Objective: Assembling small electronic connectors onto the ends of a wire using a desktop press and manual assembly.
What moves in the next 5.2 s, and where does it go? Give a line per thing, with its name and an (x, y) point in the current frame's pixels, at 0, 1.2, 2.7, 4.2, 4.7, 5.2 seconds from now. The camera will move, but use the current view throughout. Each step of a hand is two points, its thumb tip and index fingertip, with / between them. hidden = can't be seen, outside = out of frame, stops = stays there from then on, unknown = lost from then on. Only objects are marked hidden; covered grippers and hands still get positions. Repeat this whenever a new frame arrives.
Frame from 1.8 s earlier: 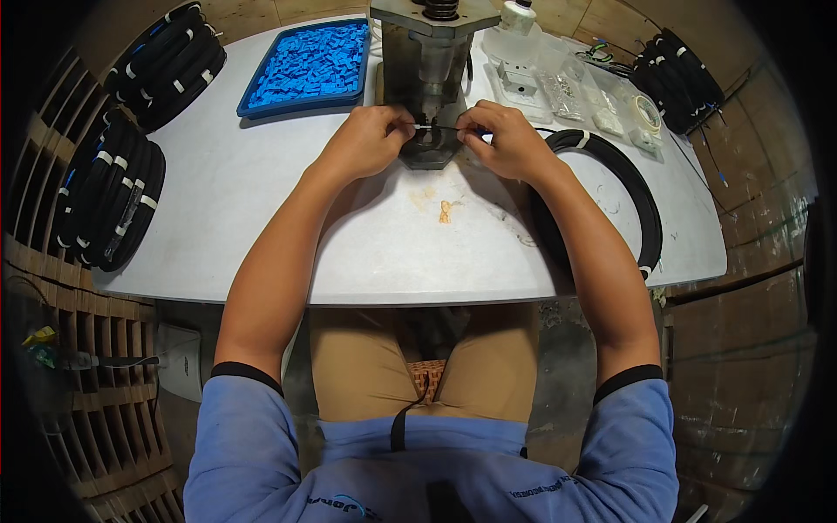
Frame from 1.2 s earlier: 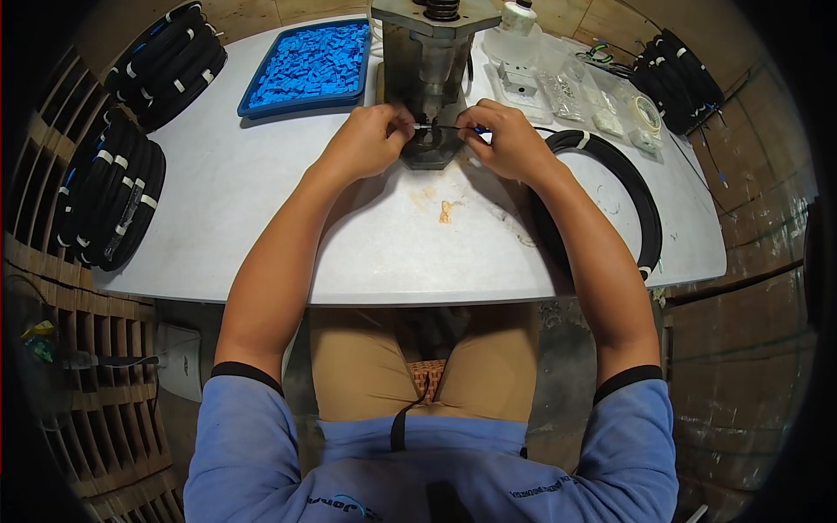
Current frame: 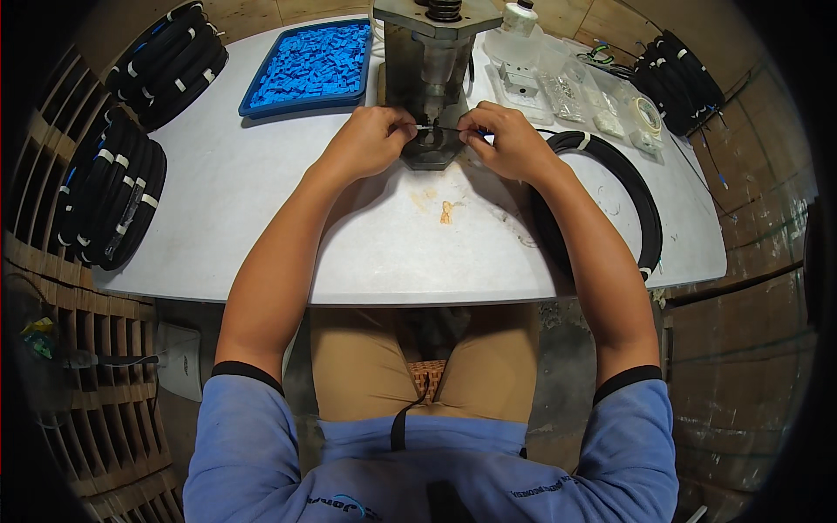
small white connector: (421, 127) (420, 127) (421, 128) (420, 128) (425, 133) (427, 147)
left hand: (409, 130)/(409, 127) (407, 130)/(407, 126) (405, 129)/(408, 127) (404, 132)/(410, 129) (411, 136)/(411, 132) (416, 153)/(414, 146)
right hand: (470, 138)/(467, 130) (469, 137)/(468, 129) (469, 137)/(467, 129) (469, 138)/(465, 130) (471, 140)/(471, 133) (470, 153)/(476, 149)

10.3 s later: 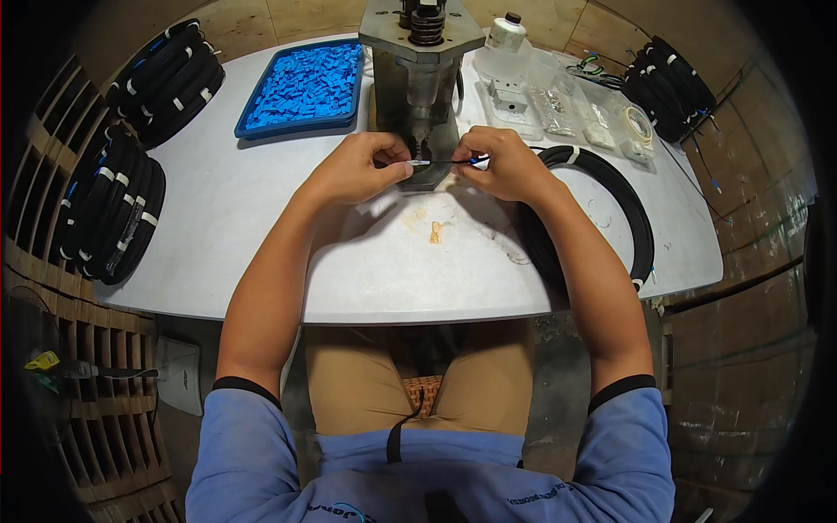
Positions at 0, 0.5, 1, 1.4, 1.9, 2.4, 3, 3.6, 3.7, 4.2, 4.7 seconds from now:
coiled black cable: (586, 222) (592, 228) (597, 224) (602, 215) stops
small white connector: (417, 162) (525, 68) (582, 26) (568, 30) (560, 26) (557, 24) (564, 31) stops
left hand: (407, 172)/(401, 164) (425, 204)/(422, 196) (533, 97)/(528, 95) (561, 57)/(554, 60) (556, 53)/(551, 57) (553, 50)/(550, 58) (557, 57)/(554, 64) unknown
right hand: (460, 171)/(464, 161) (513, 105)/(514, 101) (566, 58)/(556, 61) (556, 68)/(547, 73) (536, 88)/(539, 85) (544, 81)/(537, 85) (552, 80)/(546, 88) (552, 79)/(544, 88) (553, 78)/(544, 88) (555, 78)/(549, 84) (555, 79)/(551, 83)

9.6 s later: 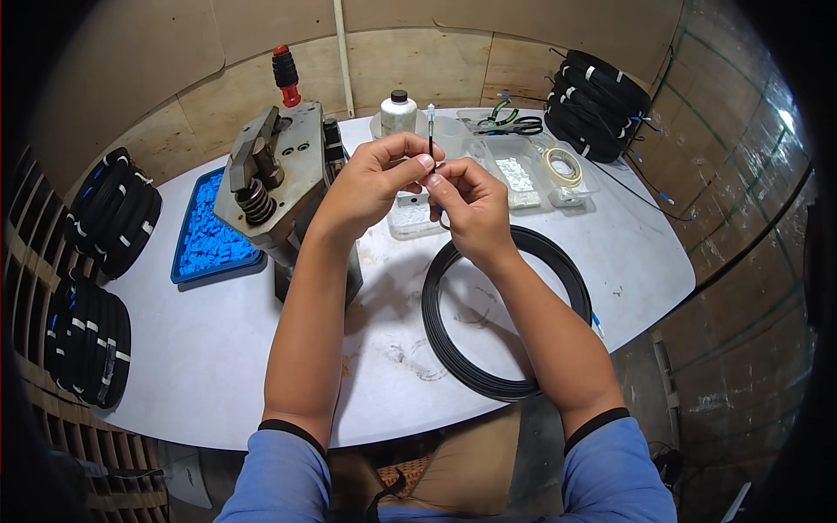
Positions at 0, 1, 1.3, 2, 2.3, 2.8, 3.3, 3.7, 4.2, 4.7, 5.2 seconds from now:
right hand: (430, 178)/(430, 182) (429, 185)/(429, 188) (429, 184)/(429, 188) (430, 182)/(428, 188) (430, 182)/(428, 188) (429, 181)/(429, 187) (431, 180)/(434, 188) (433, 181)/(436, 188) (433, 179)/(436, 188) (438, 182)/(442, 191) (437, 182)/(445, 192)

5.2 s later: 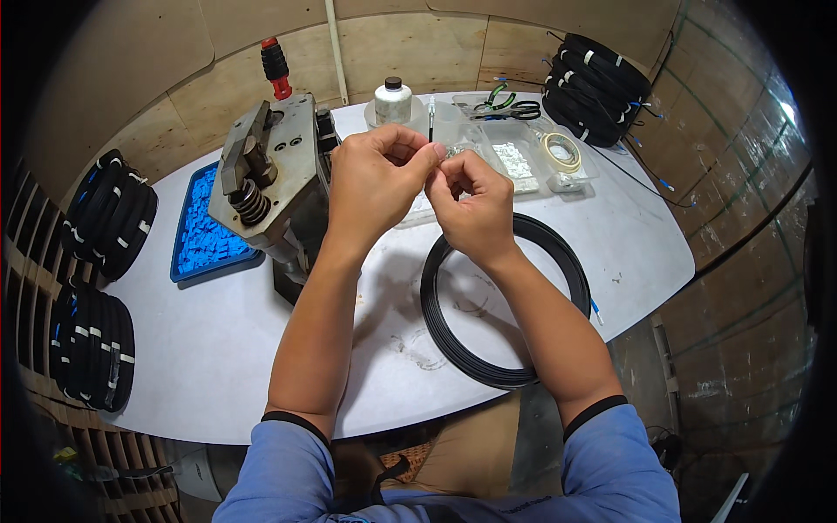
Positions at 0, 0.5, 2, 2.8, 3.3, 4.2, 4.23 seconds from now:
coiled black cable: (505, 299) (504, 300) (504, 301) (516, 292) (525, 292) (539, 265) (539, 263)
left hand: (434, 149)/(427, 153) (429, 143)/(422, 145) (426, 142)/(421, 150) (428, 144)/(425, 149) (445, 150)/(445, 156) (431, 146)/(431, 156) (432, 146)/(432, 156)
right hand: (432, 172)/(441, 182) (427, 165)/(423, 181) (425, 168)/(423, 179) (434, 168)/(431, 175) (449, 180)/(448, 186) (436, 172)/(433, 175) (437, 172)/(433, 176)

